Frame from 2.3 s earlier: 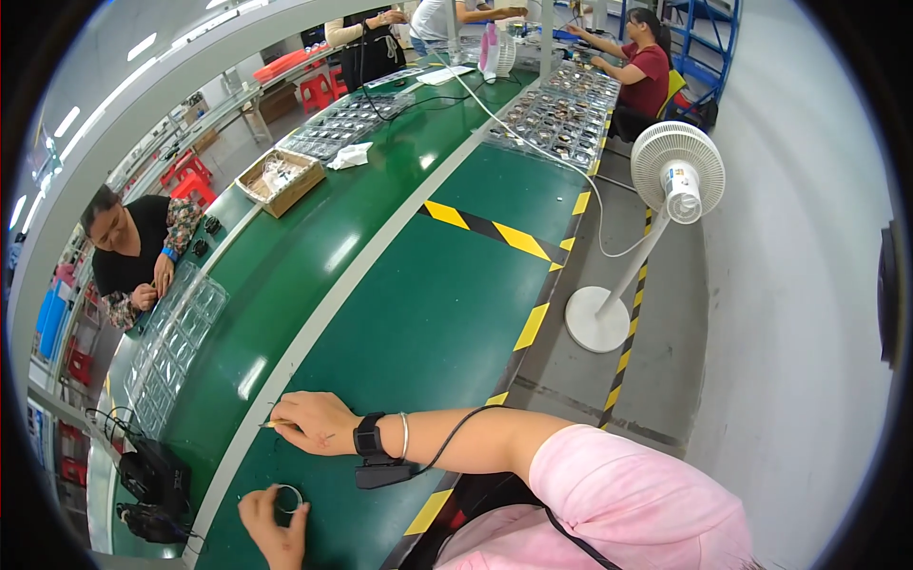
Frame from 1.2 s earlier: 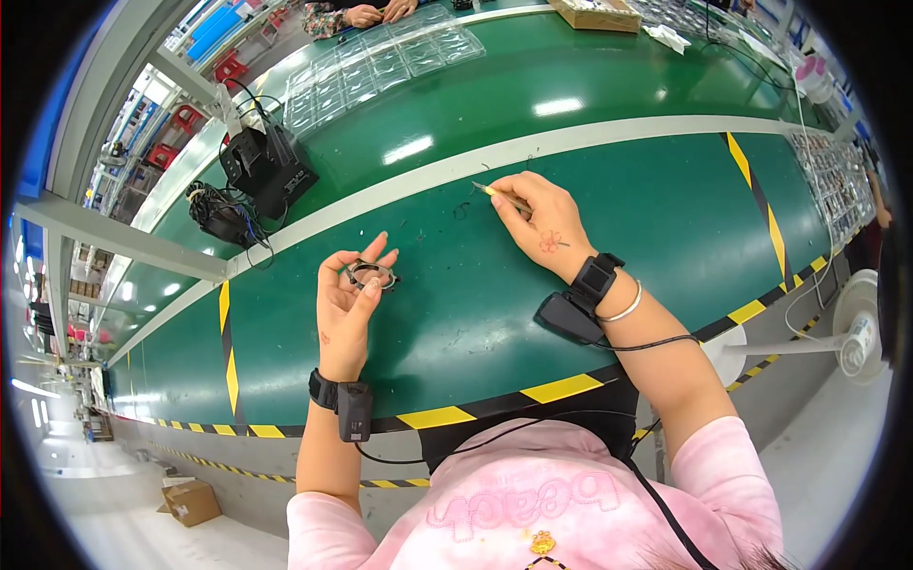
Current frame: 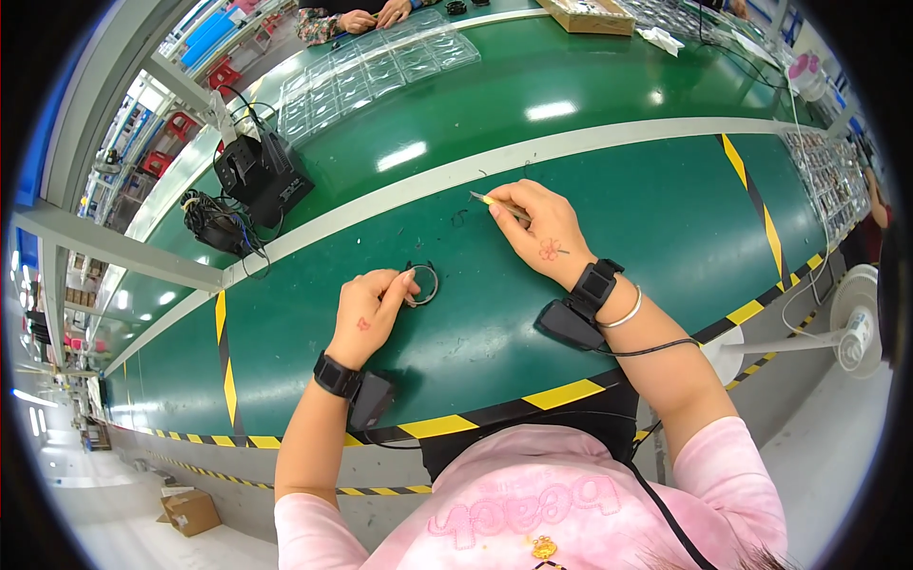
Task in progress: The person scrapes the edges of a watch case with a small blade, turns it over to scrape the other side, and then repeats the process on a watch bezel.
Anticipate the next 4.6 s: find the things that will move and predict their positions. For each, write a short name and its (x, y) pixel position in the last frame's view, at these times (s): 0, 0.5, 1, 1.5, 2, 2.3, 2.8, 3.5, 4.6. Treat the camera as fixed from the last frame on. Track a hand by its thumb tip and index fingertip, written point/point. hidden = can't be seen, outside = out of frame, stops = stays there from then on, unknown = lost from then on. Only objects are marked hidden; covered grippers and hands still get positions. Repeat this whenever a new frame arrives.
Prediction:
black and silver watch case: (419, 284) (440, 290) (451, 288) (453, 294) (452, 293) (448, 292) (445, 276) (444, 283) (447, 285)
small blade with yellowish handle: (494, 204) (482, 235) (462, 292) (452, 307) (443, 301) (454, 289) (470, 278) (463, 278) hidden
left hand: (412, 299)/(405, 280) (444, 320)/(436, 265) (448, 319)/(438, 268) (451, 323)/(439, 273) (451, 322)/(433, 275) (449, 317)/(429, 275) (438, 302)/(431, 256) (437, 308)/(434, 260) (456, 314)/(441, 256)
right hand: (493, 207)/(492, 196) (487, 237)/(474, 226) (475, 294)/(462, 286) (465, 308)/(460, 300) (466, 306)/(450, 295) (474, 291)/(457, 284) (487, 277)/(469, 271) (483, 280)/(466, 272) (475, 274)/(463, 266)

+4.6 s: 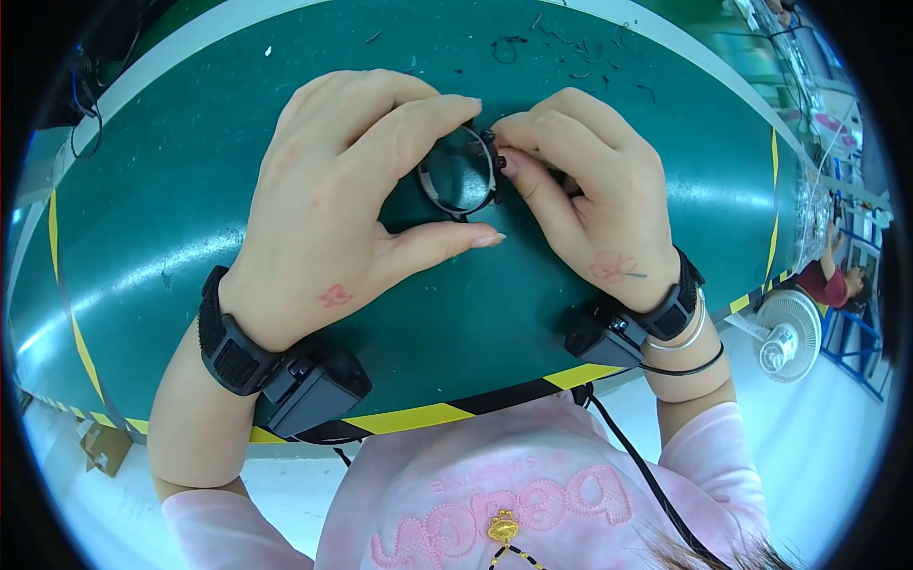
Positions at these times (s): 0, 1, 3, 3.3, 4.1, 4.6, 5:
black and silver watch case: (459, 171) (485, 172) (487, 169) (484, 162) (487, 165) (483, 162) (470, 139)
small blade with yellowish handle: hidden (507, 151) (503, 146) (529, 145) hidden hidden (543, 125)
left hand: (454, 224)/(473, 112) (465, 232)/(491, 114) (469, 232)/(492, 115) (471, 226)/(488, 108) (478, 226)/(488, 114) (475, 224)/(485, 110) (460, 213)/(472, 79)
right hand: (510, 161)/(499, 143) (527, 152)/(513, 142) (533, 152)/(515, 139) (522, 158)/(514, 136) (509, 165)/(503, 148) (509, 163)/(501, 146) (541, 136)/(540, 118)

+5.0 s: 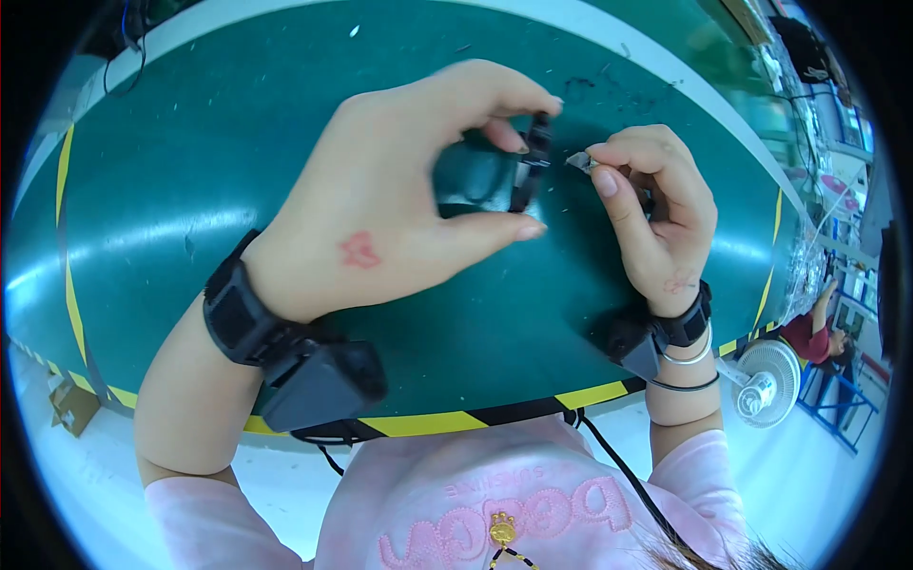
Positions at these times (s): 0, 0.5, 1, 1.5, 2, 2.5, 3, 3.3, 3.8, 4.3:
black and silver watch case: (532, 164) (450, 84) (444, 94) (468, 141) (459, 140) (453, 132) (459, 163) (469, 160) (448, 152) (413, 80)
small blade with yellowish handle: (591, 162) (623, 144) (609, 139) (560, 170) (563, 159) (488, 198) (477, 193) (498, 192) (645, 122) (620, 130)
left hand: (506, 230)/(545, 110) (452, 158)/(474, 6) (432, 160)/(464, 25) (476, 192)/(506, 130) (440, 139)/(432, 135) (361, 28)/(354, 34) (423, 97)/(428, 80) (453, 163)/(485, 107) (458, 179)/(460, 116) (429, 104)/(400, 55)
right hand: (586, 171)/(590, 155) (618, 147)/(623, 125) (610, 145)/(612, 122) (561, 177)/(574, 145) (547, 172)/(571, 139) (482, 202)/(479, 172) (471, 196)/(473, 182) (488, 191)/(491, 178) (644, 120)/(654, 90) (615, 132)/(623, 96)

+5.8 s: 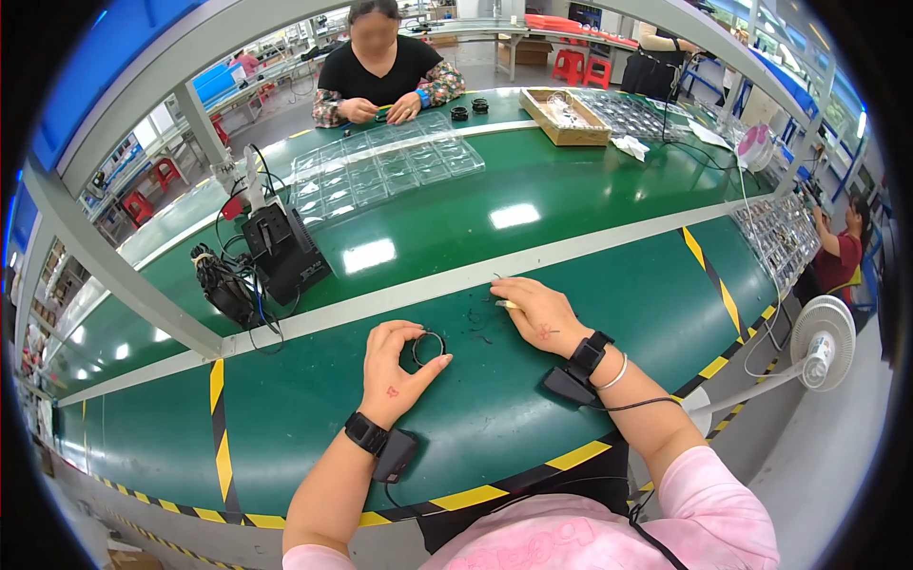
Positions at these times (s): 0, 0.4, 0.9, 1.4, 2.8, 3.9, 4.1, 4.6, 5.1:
black and silver watch case: (428, 349) (427, 350) (425, 352) (424, 353) (395, 326) (374, 323) (378, 321) stops
small blade with yellowish handle: (508, 304) (497, 322) (522, 311) (530, 310) (506, 307) (521, 342) (553, 277) (542, 331) (542, 334)
left hand: (442, 360)/(418, 337) (442, 361)/(420, 338) (436, 363)/(417, 338) (435, 363)/(417, 339) (404, 328)/(389, 319) (382, 317)/(375, 312) stops
right hand: (511, 308)/(494, 286) (500, 322)/(479, 307) (519, 310)/(500, 294) (512, 310)/(509, 297) (513, 307)/(495, 302) (527, 336)/(497, 324) (559, 279)/(536, 263) (550, 320)/(522, 305) (537, 326)/(519, 314)

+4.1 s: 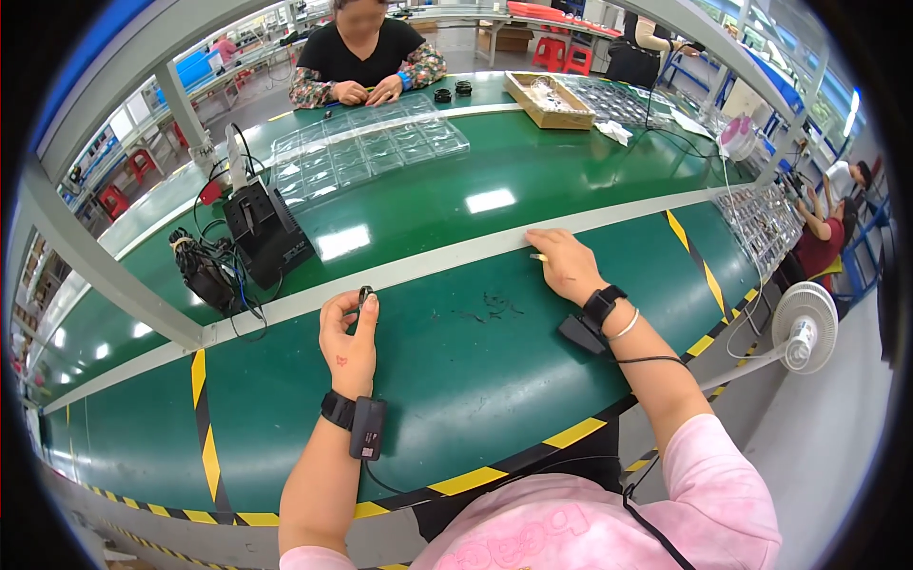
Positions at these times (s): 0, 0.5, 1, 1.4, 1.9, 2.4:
small blade with yellowish handle: (539, 256) (530, 310) (531, 313) (534, 309) (484, 313) (467, 343)
left hand: (367, 299)/(359, 293) (367, 298)/(360, 293) (372, 297)/(366, 296) (374, 297)/(367, 295) (354, 291)/(354, 291) (333, 288)/(359, 288)
right hand: (546, 259)/(522, 242) (538, 299)/(510, 284) (525, 305)/(507, 292) (517, 309)/(516, 300) (469, 310)/(456, 301) (468, 332)/(443, 326)

